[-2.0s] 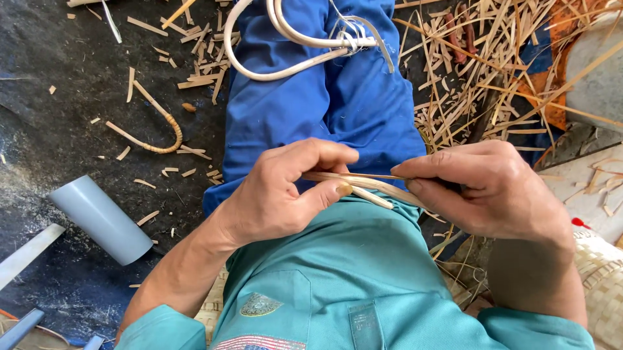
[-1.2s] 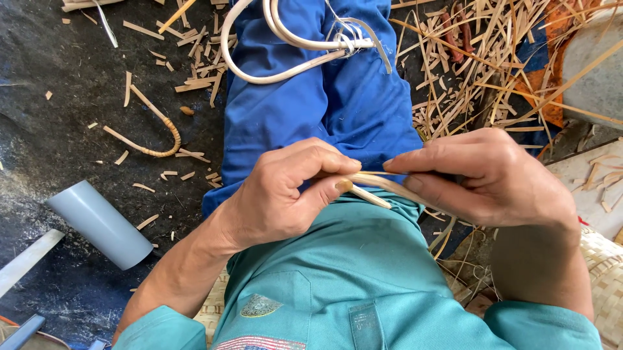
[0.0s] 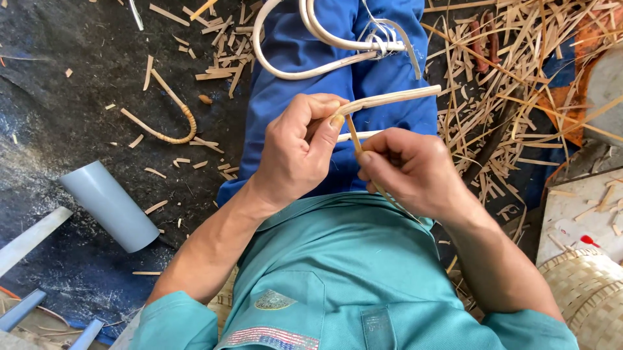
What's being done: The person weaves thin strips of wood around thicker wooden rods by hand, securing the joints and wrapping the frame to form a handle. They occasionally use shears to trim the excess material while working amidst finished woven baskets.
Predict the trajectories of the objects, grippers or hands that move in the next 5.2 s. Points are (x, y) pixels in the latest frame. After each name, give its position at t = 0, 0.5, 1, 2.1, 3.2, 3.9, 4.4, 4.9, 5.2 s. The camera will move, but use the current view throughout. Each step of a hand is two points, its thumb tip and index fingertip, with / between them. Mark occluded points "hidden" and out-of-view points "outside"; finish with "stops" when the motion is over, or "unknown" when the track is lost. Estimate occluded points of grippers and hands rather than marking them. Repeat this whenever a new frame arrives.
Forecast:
U-shaped rattan handle rod: (345, 110) (348, 108) (357, 124) (361, 102) (378, 148) (371, 141) (371, 119) (367, 131) (367, 147)
thin yellow binding strip: (360, 154) (384, 162) (388, 179) (413, 123) (454, 195) (535, 114) (419, 129) (498, 97) (496, 99)
left hand: (338, 118)/(335, 110) (341, 117)/(338, 113) (351, 129)/(350, 122) (349, 104)/(347, 102) (368, 156)/(368, 148) (361, 144)/(366, 132) (362, 126)/(365, 119) (356, 138)/(357, 127) (366, 152)/(360, 139)
right hand: (365, 156)/(363, 157) (383, 149)/(370, 128) (362, 140)/(373, 126) (489, 85)/(500, 76) (376, 129)/(381, 123) (406, 123)/(403, 129) (388, 155)/(396, 139) (360, 153)/(373, 158) (363, 169)/(375, 176)

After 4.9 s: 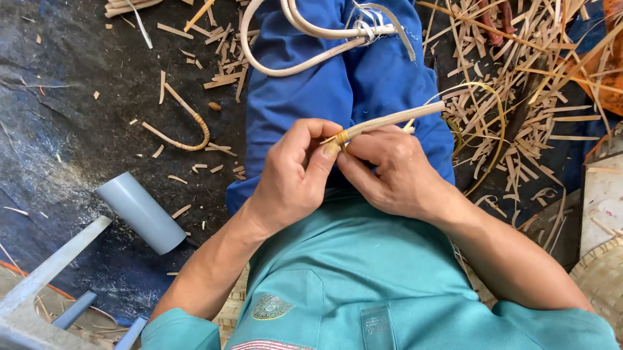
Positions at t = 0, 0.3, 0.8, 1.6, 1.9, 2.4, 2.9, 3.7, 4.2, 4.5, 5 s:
U-shaped rattan handle rod: (345, 136) (341, 155) (348, 148) (345, 139) (351, 133) (364, 170) (379, 204) (372, 182) (377, 164) (378, 197) (393, 214)
thin yellow binding strip: (482, 87) (476, 92) (463, 105) (343, 158) (375, 213) (385, 227) (440, 185) (507, 139) (373, 181) (395, 256) (501, 147)
left hand: (332, 145)/(335, 133) (339, 160)/(334, 146) (343, 157)/(341, 156) (332, 145)/(343, 133) (338, 138)/(347, 132) (363, 181)/(369, 178) (369, 209)/(361, 199) (359, 186)/(364, 178) (363, 169)/(372, 165) (379, 195)/(384, 192) (379, 215)/(374, 200)
right hand: (341, 159)/(355, 162) (342, 176)/(357, 181) (350, 177)/(365, 185) (340, 180)/(365, 188) (378, 194)/(369, 177) (366, 178)/(360, 167) (373, 178)/(379, 181) (461, 150)/(457, 159) (381, 201)/(373, 192) (383, 204)/(375, 189) (385, 190)/(388, 210)

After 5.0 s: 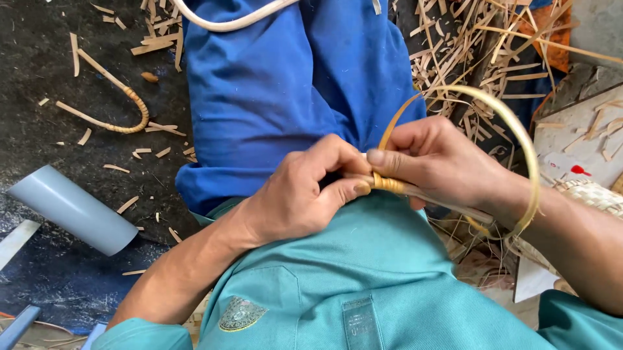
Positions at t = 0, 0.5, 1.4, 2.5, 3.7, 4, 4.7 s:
U-shaped rattan handle rod: (382, 183) (342, 140) (309, 127) (294, 104) (307, 110) (317, 113) (332, 139)
thin yellow binding strip: (492, 102) (394, 141) (345, 185) (337, 116) (345, 117) (324, 108) (397, 76)
left hand: (366, 185)/(361, 169) (329, 142)/(335, 133) (305, 127)/(311, 122) (280, 111)/(286, 103) (290, 118)/(295, 106) (305, 116)/(315, 109) (318, 140)/(321, 124)
right hand: (370, 159)/(373, 181) (511, 77)/(513, 80) (308, 151)/(307, 133) (474, 35)/(479, 21) (413, 46)/(421, 27) (345, 124)/(336, 109) (319, 101)/(327, 114)

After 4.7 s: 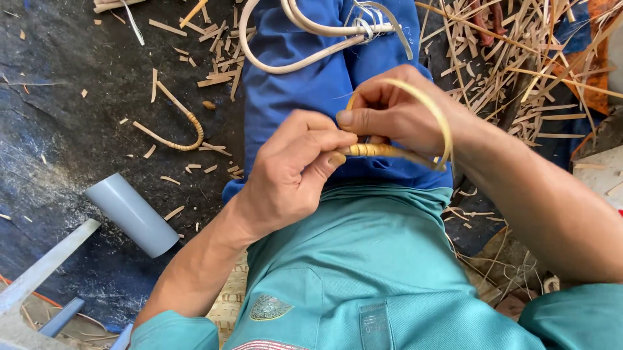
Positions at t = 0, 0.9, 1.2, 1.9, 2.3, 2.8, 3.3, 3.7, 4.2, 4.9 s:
U-shaped rattan handle rod: (354, 150) (356, 128) (372, 145) (346, 99) (349, 139) (371, 138) (365, 93) (366, 102) (387, 134) (363, 97)
thin yellow binding strip: (419, 95) (394, 198) (425, 123) (379, 124) (387, 180) (460, 93) (396, 148) (367, 182) (483, 98) (392, 145)
left hand: (341, 151)/(345, 136) (357, 134)/(366, 125) (362, 154)/(362, 136) (334, 109)/(342, 100) (355, 132)/(365, 122) (356, 142)/(362, 126) (350, 101)/(357, 93) (351, 108)/(358, 100) (371, 144)/(368, 130) (348, 108)/(353, 101)
right hand: (344, 115)/(351, 128) (361, 149)/(362, 137) (365, 120)/(371, 111) (446, 83)/(447, 75) (358, 142)/(354, 123) (355, 107)/(365, 121) (434, 89)/(430, 77) (358, 138)/(351, 122) (375, 100)/(382, 107) (503, 64)/(505, 65)

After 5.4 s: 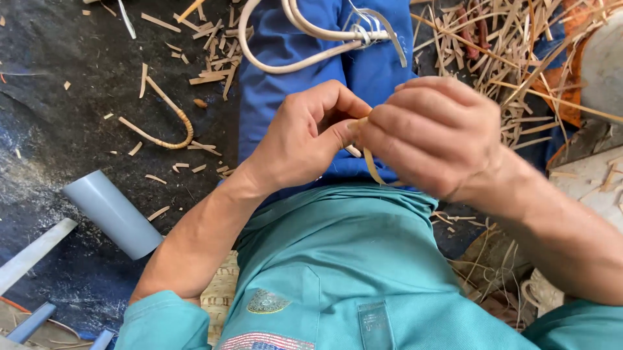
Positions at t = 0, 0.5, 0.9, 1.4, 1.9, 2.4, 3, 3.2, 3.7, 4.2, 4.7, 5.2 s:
U-shaped rattan handle rod: (358, 124) (382, 141) (364, 102) (361, 124) (392, 141) (360, 87) (371, 158) (346, 182) (339, 141) (342, 118) (350, 139) (317, 95)
thin yellow binding strip: (373, 170) (449, 97) (388, 118) (380, 175) (484, 58) (396, 129) (402, 161) (428, 188) (346, 152) (349, 144) (359, 108) (339, 131)
left hand: (362, 127)/(366, 118) (368, 144)/(369, 127) (347, 112)/(353, 104) (369, 123)/(375, 116) (371, 148)/(374, 129) (339, 109)/(345, 99) (340, 199)/(355, 170) (326, 222)/(335, 204) (329, 159)/(332, 130) (323, 130)/(338, 109) (336, 142)/(345, 130) (298, 103)/(313, 89)
right hand: (366, 136)/(359, 121) (372, 109)/(379, 122) (511, 61)/(537, 46) (368, 133)/(362, 123) (371, 113)/(374, 124) (491, 117)/(509, 97) (354, 199)/(363, 199) (355, 234)/(355, 222) (356, 166)/(361, 151) (361, 167)/(351, 162) (369, 86)/(365, 78) (365, 164)/(352, 153)

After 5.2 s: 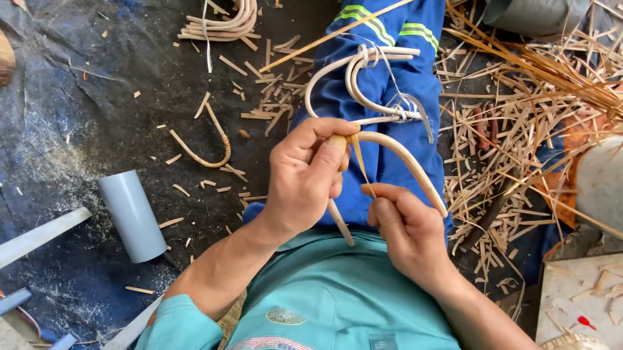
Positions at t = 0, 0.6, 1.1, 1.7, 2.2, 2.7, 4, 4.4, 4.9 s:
U-shaped rattan handle rod: (354, 137) (375, 173) (340, 155) (340, 159) (331, 154) (339, 165) (340, 159) (336, 148) (339, 144)
thin yellow binding strip: (363, 170) (381, 135) (347, 183) (344, 131) (339, 174) (345, 127) (354, 154) (346, 146) (344, 168)
left hand: (337, 140)/(352, 132) (363, 177)/(374, 170) (333, 162)/(340, 155) (330, 162)/(335, 153) (321, 163)/(330, 157) (333, 170)/(336, 166) (330, 162)/(338, 153) (333, 152)/(342, 145) (327, 145)/(343, 138)
right hand: (378, 204)/(367, 193) (388, 115)/(391, 110) (362, 213)/(355, 197) (356, 128)/(361, 121) (349, 192)/(343, 185) (355, 116)/(360, 107) (360, 159)/(354, 150) (381, 137)/(367, 123) (348, 185)/(349, 188)

